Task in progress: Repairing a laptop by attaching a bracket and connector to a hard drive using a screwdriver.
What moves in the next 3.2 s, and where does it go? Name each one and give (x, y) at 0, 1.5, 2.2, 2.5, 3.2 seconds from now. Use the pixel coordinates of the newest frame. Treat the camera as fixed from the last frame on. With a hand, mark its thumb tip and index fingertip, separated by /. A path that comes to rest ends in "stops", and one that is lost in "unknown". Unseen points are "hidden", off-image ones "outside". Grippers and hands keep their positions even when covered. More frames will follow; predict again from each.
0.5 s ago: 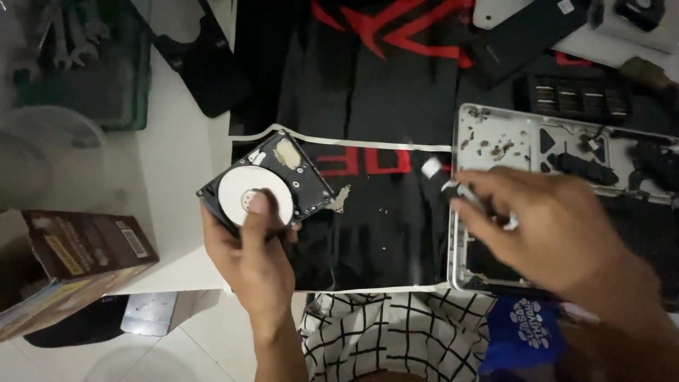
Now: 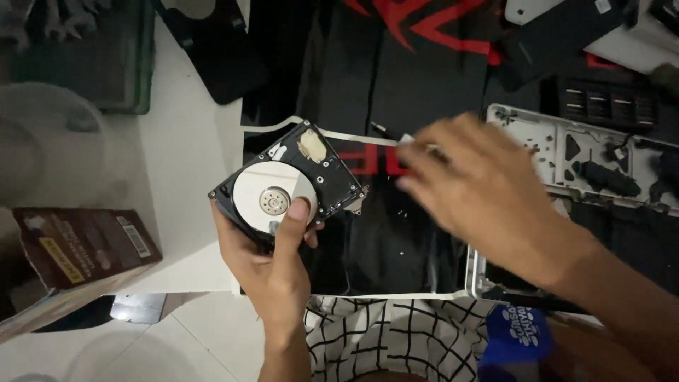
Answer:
opened hard drive with exposed platter: (289, 186) (322, 192) (332, 192) (330, 204) (471, 270)
black and white screwdriver: (426, 152) (407, 191) (435, 99) (442, 107) (442, 107)
small metal bracket: (358, 202) (422, 169) (430, 157) (460, 185) (574, 291)
left hand: (300, 201)/(268, 192) (315, 204)/(286, 225) (334, 196)/(304, 162) (329, 198)/(301, 176) (498, 278)/(438, 217)
right hand: (401, 182)/(402, 151) (414, 220)/(412, 169) (455, 122)/(444, 102) (426, 181)/(425, 157) (602, 321)/(592, 312)

